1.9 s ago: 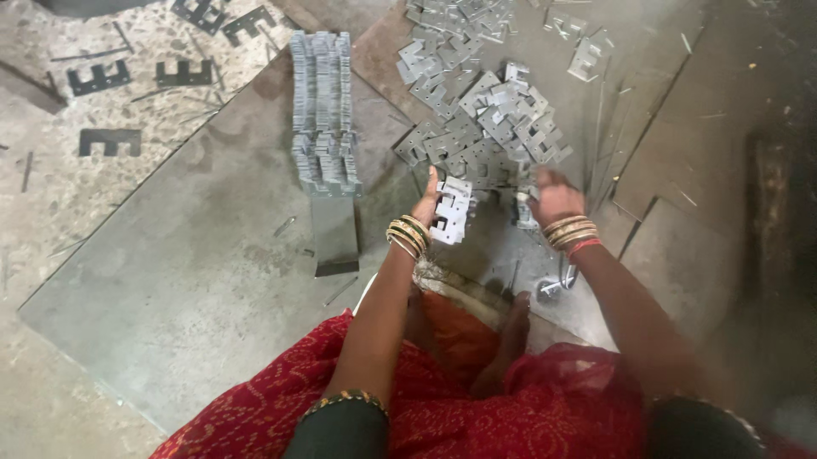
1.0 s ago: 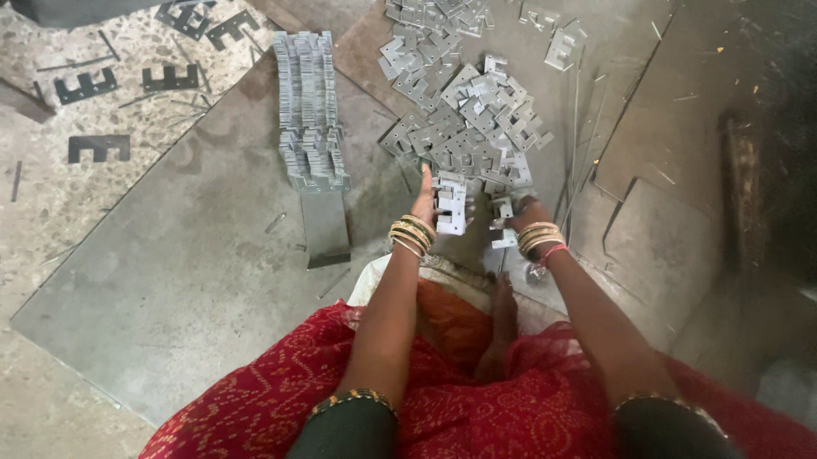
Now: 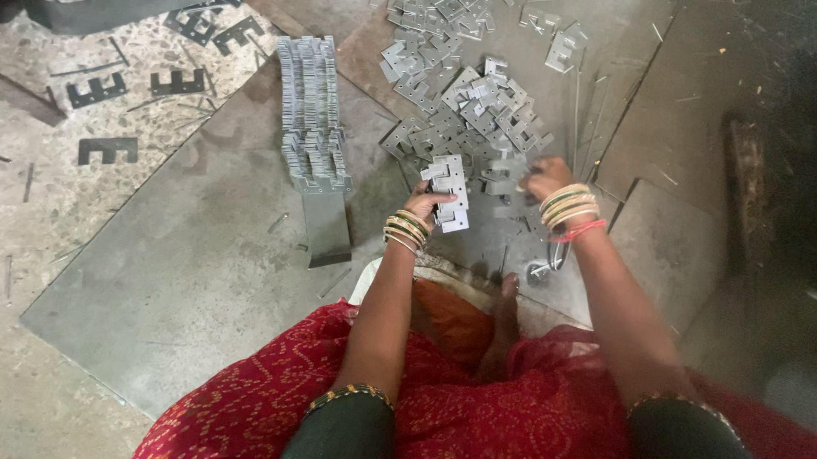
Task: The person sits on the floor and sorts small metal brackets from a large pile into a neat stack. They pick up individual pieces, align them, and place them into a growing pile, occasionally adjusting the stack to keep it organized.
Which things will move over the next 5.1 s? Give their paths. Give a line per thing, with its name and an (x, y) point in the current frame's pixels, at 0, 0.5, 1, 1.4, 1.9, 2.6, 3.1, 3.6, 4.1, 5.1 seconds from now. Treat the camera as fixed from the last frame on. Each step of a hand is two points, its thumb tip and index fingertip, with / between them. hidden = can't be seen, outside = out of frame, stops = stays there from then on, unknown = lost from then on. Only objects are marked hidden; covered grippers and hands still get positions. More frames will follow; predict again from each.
handful of E-shaped metal plates: (448, 194) (439, 201) (418, 193) (397, 190) (396, 193) (390, 192) (402, 198) stops
E-shaped metal plate: (507, 186) (439, 192) hidden hidden hidden hidden hidden hidden hidden hidden
E-shaped metal plate: hidden hidden hidden hidden (451, 193) (425, 46) hidden hidden hidden hidden
E-shaped metal plate: hidden hidden hidden hidden hidden hidden (447, 175) (407, 187) (400, 202) hidden
left hand: (455, 195)/(450, 178) (424, 166)/(446, 181) (385, 155)/(423, 165) (404, 178)/(394, 178) (404, 175)/(399, 170) (401, 183)/(399, 181) (389, 169)/(375, 191) (380, 166)/(397, 176) (386, 170)/(382, 190) (377, 168)/(388, 177)
right hand: (519, 185)/(522, 175) (529, 219)/(533, 216) (481, 183)/(470, 157) (471, 164)/(452, 142) (470, 203)/(469, 196) (428, 61)/(424, 35) (464, 191)/(473, 171) (449, 174)/(435, 155) (448, 168)/(436, 155) (465, 173)/(449, 151)

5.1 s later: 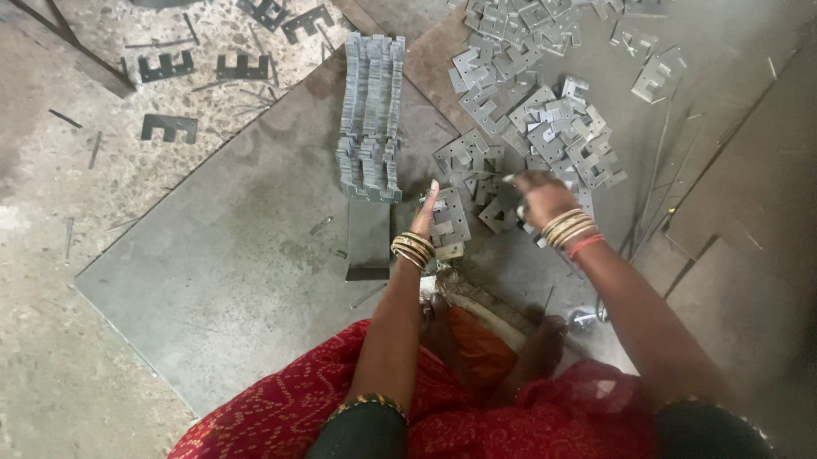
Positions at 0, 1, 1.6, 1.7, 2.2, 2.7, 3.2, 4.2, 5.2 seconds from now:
E-shaped metal plate: hidden hidden hidden hidden hidden hidden (488, 179) (486, 172) outside
left hand: (432, 186)/(440, 193) (438, 188)/(437, 193) (443, 191)/(431, 200) (443, 193)/(436, 198) (438, 192)/(431, 197) (428, 186)/(424, 195) (445, 199)/(447, 196) (447, 209)/(451, 202) (446, 206)/(450, 200)
right hand: (527, 206)/(513, 180) (521, 214)/(487, 204) (532, 207)/(504, 197) (532, 204)/(506, 192) (521, 201)/(502, 178) (501, 203)/(489, 191) (515, 188)/(501, 171) (506, 185)/(500, 175) outside

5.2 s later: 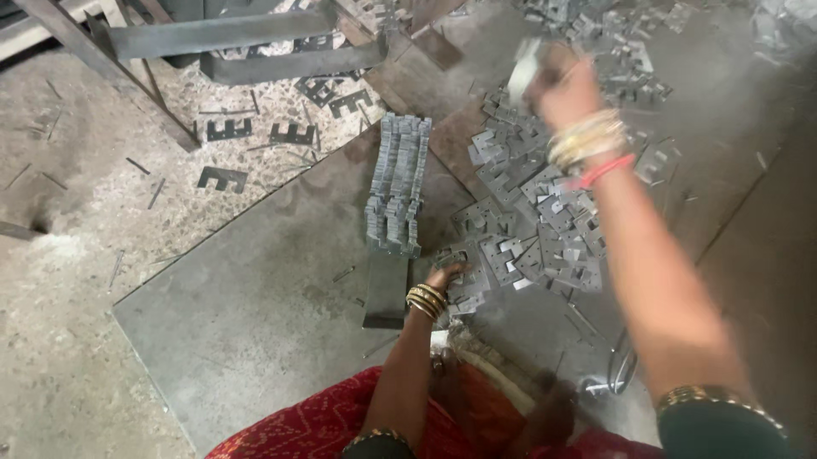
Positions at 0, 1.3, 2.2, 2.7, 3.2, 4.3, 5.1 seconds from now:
left hand: (463, 264)/(466, 259) (443, 243)/(460, 252) (452, 252)/(459, 254) (452, 249)/(462, 255) (448, 249)/(463, 256) (454, 259)/(460, 259) (452, 255)/(461, 259)
right hand: (536, 86)/(533, 67) (509, 233)/(495, 213) (547, 266)/(548, 261) (543, 249)/(516, 241) (516, 264)/(513, 247) (570, 47)/(570, 42) (539, 261)/(513, 250)

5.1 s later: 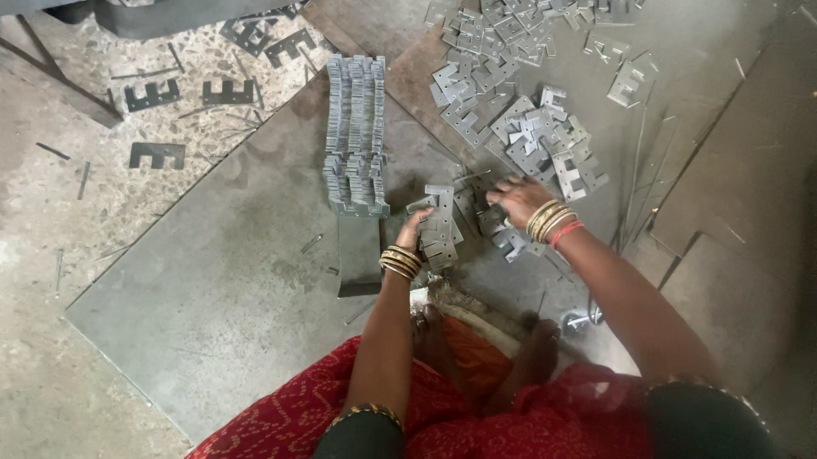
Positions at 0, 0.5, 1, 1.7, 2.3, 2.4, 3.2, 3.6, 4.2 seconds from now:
handful of E-shaped metal plates: (438, 227) (440, 227) (445, 242) (448, 213) (398, 241) (398, 244) (379, 228) (374, 228) (373, 224)
long stack of E-shaped metal plates: (356, 135) (356, 135) (356, 135) (356, 135) (356, 135) (356, 135) (356, 135) (369, 150) (369, 146)
E-shaped metal plate: (490, 212) (473, 201) (437, 215) hidden hidden hidden hidden hidden hidden
left hand: (427, 208)/(437, 211) (432, 209)/(440, 210) (425, 206)/(440, 207) (454, 206)/(461, 202) (398, 262)/(407, 233) (391, 268)/(403, 235) (369, 240)/(328, 193) (364, 211)/(318, 189) (344, 191)/(319, 183)
right hand: (518, 205)/(490, 196) (490, 204)/(489, 190) (454, 214)/(452, 199) (479, 219)/(476, 193) (394, 268)/(396, 224) (398, 266)/(397, 229) (376, 244)/(388, 203) (376, 251)/(391, 203) (371, 254)/(391, 198)

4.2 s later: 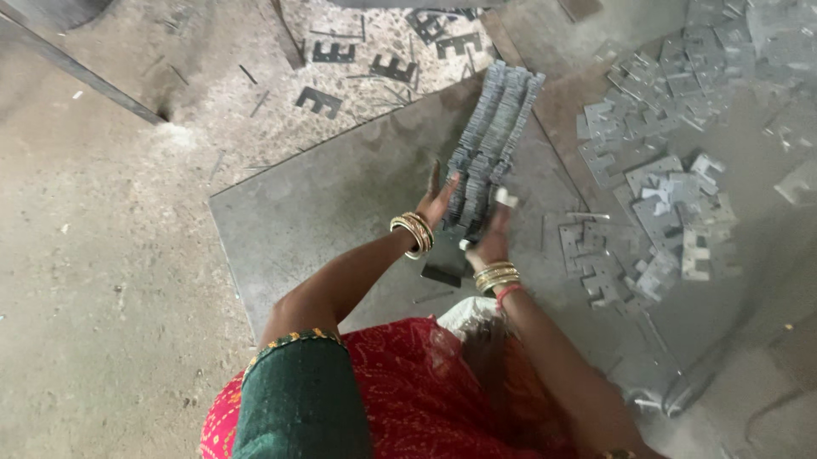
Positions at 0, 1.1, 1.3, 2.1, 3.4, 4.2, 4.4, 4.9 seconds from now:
handful of E-shaped metal plates: hidden hidden hidden (626, 221) (581, 214) (585, 218) (578, 217) (543, 209)
E-shaped metal plate: hidden (669, 277) (665, 285) (676, 281) (638, 241) (645, 208) (581, 214) hidden
left hand: (455, 176)/(434, 163) (610, 240)/(608, 217) (634, 245)/(640, 229) (612, 213)/(615, 213) (583, 217)/(585, 200) (578, 180)/(589, 196) (563, 173)/(584, 194) (547, 186)/(546, 187)
right hand: (456, 243)/(496, 198) (691, 277)/(709, 286) (678, 286)/(688, 282) (703, 275)/(708, 268) (656, 245)/(662, 238) (647, 219)/(664, 208) (625, 236)/(647, 214) (606, 269)/(620, 258)

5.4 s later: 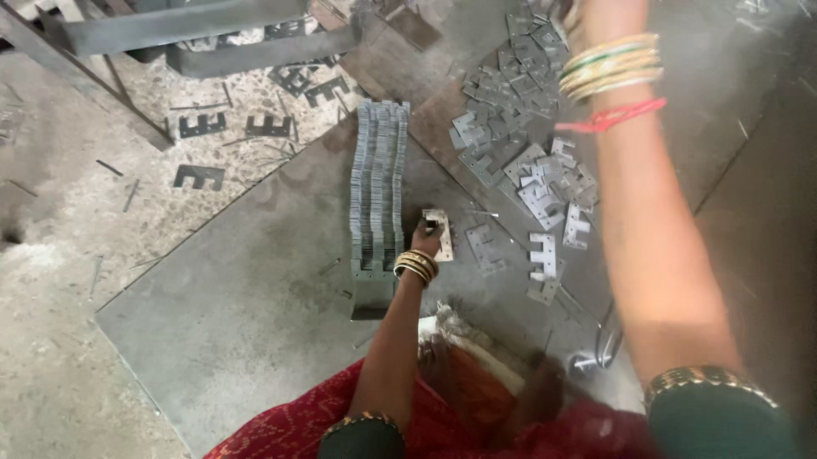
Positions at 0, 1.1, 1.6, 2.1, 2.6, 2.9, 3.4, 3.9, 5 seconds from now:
handful of E-shaped metal plates: (437, 235) (464, 237) (480, 241) (486, 235) (485, 227) stops
E-shaped metal plate: hidden hidden hidden (519, 242) (485, 227) hidden hidden hidden hidden
E-shaped metal plate: hidden hidden hidden hidden hidden (537, 195) (507, 216) (482, 229) hidden
left hand: (444, 220)/(438, 216) (435, 211)/(464, 221) (449, 212)/(479, 227) (459, 206)/(490, 215) (466, 199)/(496, 214) (459, 199)/(494, 213) (450, 198)/(487, 201) stops
right hand: (537, 28)/(541, 16) (548, 253)/(570, 240) (541, 265)/(566, 241) (547, 234)/(553, 220) (566, 241)/(577, 233) (540, 227)/(551, 202) (532, 218)/(531, 196) (568, 202)/(565, 176) (532, 199)/(522, 175)

